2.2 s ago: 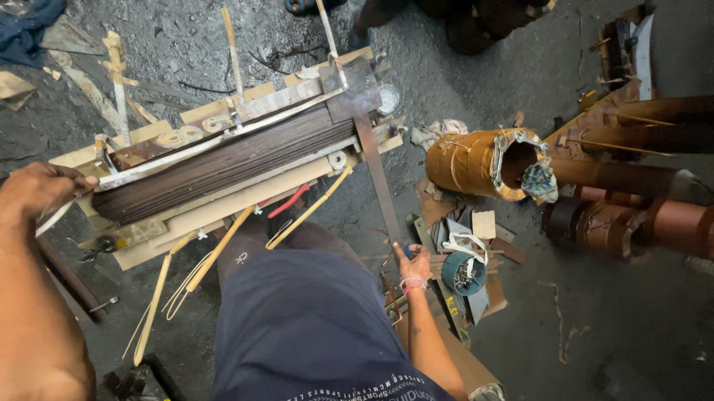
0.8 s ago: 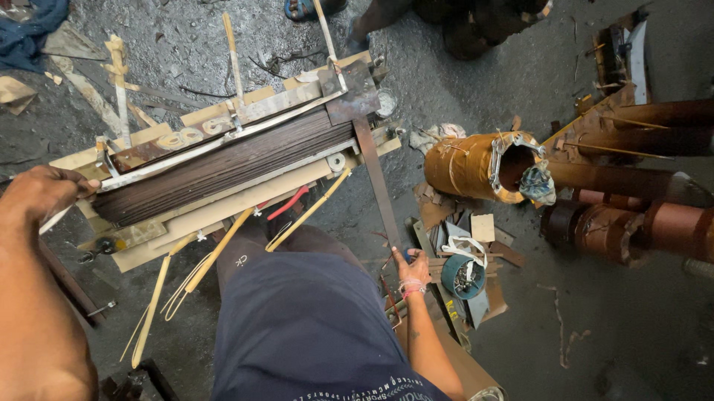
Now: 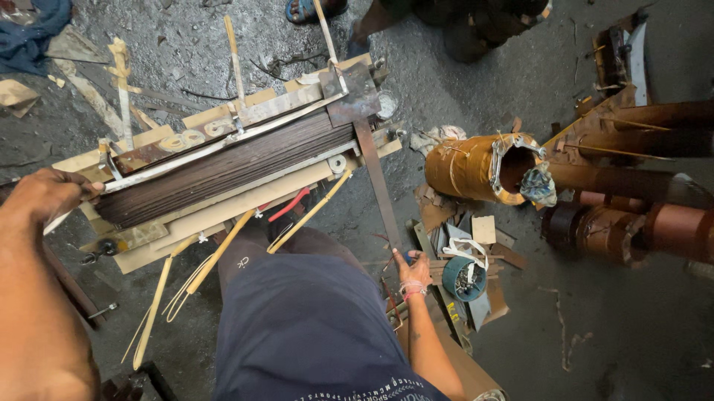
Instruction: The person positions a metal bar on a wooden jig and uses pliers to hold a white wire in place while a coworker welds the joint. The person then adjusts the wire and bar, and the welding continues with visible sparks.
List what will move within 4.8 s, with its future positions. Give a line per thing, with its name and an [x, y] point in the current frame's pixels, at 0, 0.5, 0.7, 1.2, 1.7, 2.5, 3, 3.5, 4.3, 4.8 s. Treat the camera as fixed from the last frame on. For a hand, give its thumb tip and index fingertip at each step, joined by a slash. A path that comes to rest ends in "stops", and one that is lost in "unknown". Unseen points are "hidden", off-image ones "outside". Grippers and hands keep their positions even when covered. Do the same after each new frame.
left hand: [103, 186]/[100, 187] [107, 186]/[97, 185] [107, 184]/[98, 186] [110, 183]/[104, 185] [112, 182]/[109, 184] [118, 183]/[112, 187] [118, 185]/[114, 180] [121, 182]/[113, 182] stops

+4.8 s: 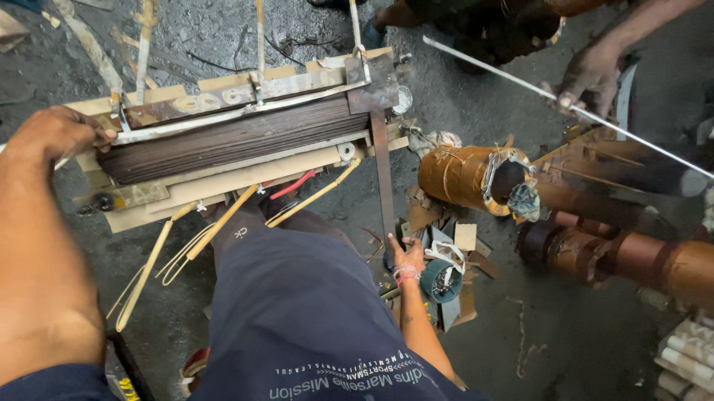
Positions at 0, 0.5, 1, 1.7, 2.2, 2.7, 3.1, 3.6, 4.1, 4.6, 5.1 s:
left hand: [120, 134]/[109, 136] [114, 137]/[104, 139] [112, 136]/[101, 144] [111, 137]/[100, 146] [109, 138]/[99, 147] [110, 138]/[100, 146] [111, 136]/[102, 142] [109, 137]/[98, 144] [110, 138]/[99, 144] [110, 139]/[101, 147] [112, 134]/[106, 144]

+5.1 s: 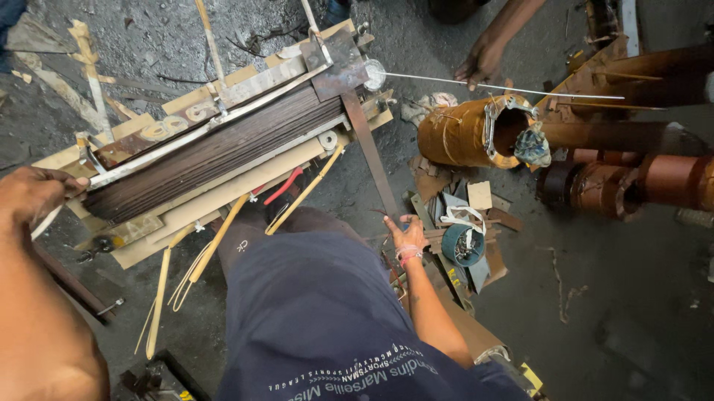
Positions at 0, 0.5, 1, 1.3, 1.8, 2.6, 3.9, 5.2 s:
flat metal bar with square plate end: [361, 129] [364, 131] [366, 129] [367, 131] [361, 130] [360, 132] [361, 133] [376, 127]
left hand: [98, 175]/[95, 185] [100, 176]/[95, 183] [102, 175]/[92, 182] [98, 178]/[96, 182] [97, 177]/[91, 189] [92, 182]/[84, 191] [90, 185]/[83, 189] [123, 177]/[110, 178]

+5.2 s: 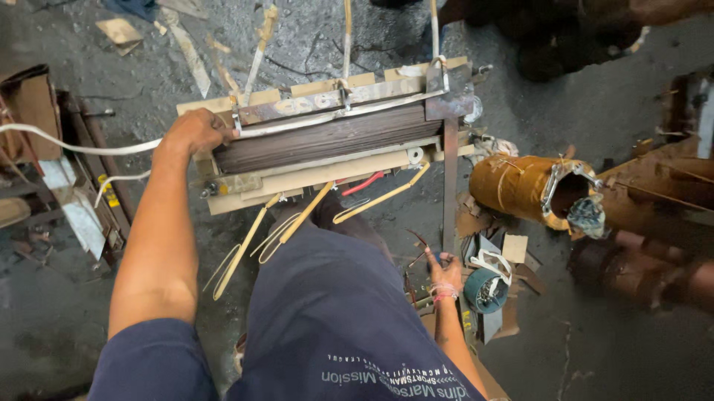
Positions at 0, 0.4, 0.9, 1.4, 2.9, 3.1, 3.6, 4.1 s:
flat metal bar with square plate end: [451, 158] [456, 160] [459, 158] [459, 164] [432, 155] [430, 159] [422, 158] [421, 157]
left hand: [235, 140]/[223, 137] [241, 139]/[231, 127] [243, 134]/[236, 120] [235, 141]/[227, 124] [181, 205]/[163, 200] [197, 244]/[187, 246] [248, 301]/[237, 297] [254, 296]/[245, 292]
right hand: [425, 250]/[444, 256] [418, 259]/[438, 265] [423, 261]/[439, 267] [422, 260]/[439, 264] [429, 196]/[456, 191] [421, 204]/[449, 194] [414, 218]/[436, 209] [416, 217]/[429, 213]

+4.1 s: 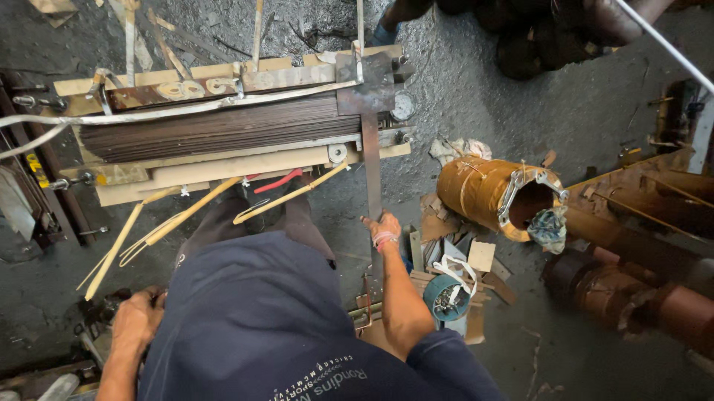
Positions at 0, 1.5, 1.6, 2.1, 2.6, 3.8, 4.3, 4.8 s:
flat metal bar with square plate end: [371, 154] [374, 188] [372, 190] [329, 202] [308, 197] [306, 182] [296, 190] [309, 202]
long flat white wire: [158, 114] [158, 114] [158, 114] [185, 108] [190, 109] [183, 104] [159, 117] [159, 117]
left hand: [165, 295]/[160, 289] [154, 216]/[156, 226] [121, 188]/[123, 189] [62, 113]/[68, 110] [64, 120]/[73, 127] [27, 110]/[38, 110] [297, 304]/[296, 290] [315, 300]/[321, 306]
right hand: [361, 219]/[377, 216] [373, 266]/[384, 263] [370, 270]/[378, 263] [330, 293]/[339, 282] [306, 285]/[317, 275] [302, 269]/[313, 262] [294, 276]/[304, 274] [314, 300]/[320, 290]

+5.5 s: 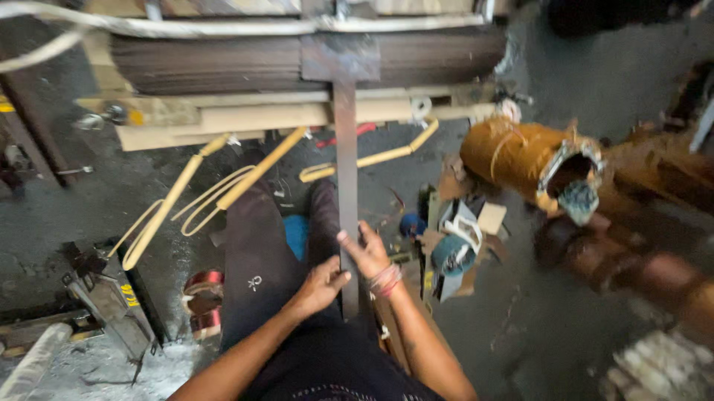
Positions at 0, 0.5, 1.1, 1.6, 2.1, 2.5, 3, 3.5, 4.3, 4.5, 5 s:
flat metal bar with square plate end: [346, 145] [336, 137] [339, 131] [342, 119] [344, 109] [374, 119] [365, 122] [356, 134] [351, 148] [354, 162] [350, 157]
red-handled pliers: [353, 133] [364, 129] [431, 235] [401, 221] [334, 88] outside outside [360, 208] [343, 253] [339, 266] [336, 274]
long flat white wire: [218, 29] [218, 29] [218, 29] [218, 29] [218, 29] [218, 29] [218, 29] [218, 29] [218, 29] [226, 21] [224, 12]
left hand: [348, 276]/[349, 269] [340, 273]/[338, 266] [342, 261]/[337, 256] [367, 248]/[352, 211] [355, 236]/[344, 210] [367, 220]/[354, 214] [361, 218]/[348, 213] [361, 245]/[364, 231] [125, 103]/[119, 79] [51, 23]/outside outside
right hand: [351, 234]/[355, 226] [347, 116]/[344, 123] [422, 248]/[430, 251] [392, 242]/[409, 243] [389, 139]/[385, 133] [382, 32]/[367, 38] [407, 70]/[401, 73] [364, 238]/[385, 216] [348, 268]/[368, 242] [342, 289]/[364, 263] [333, 298]/[354, 272]

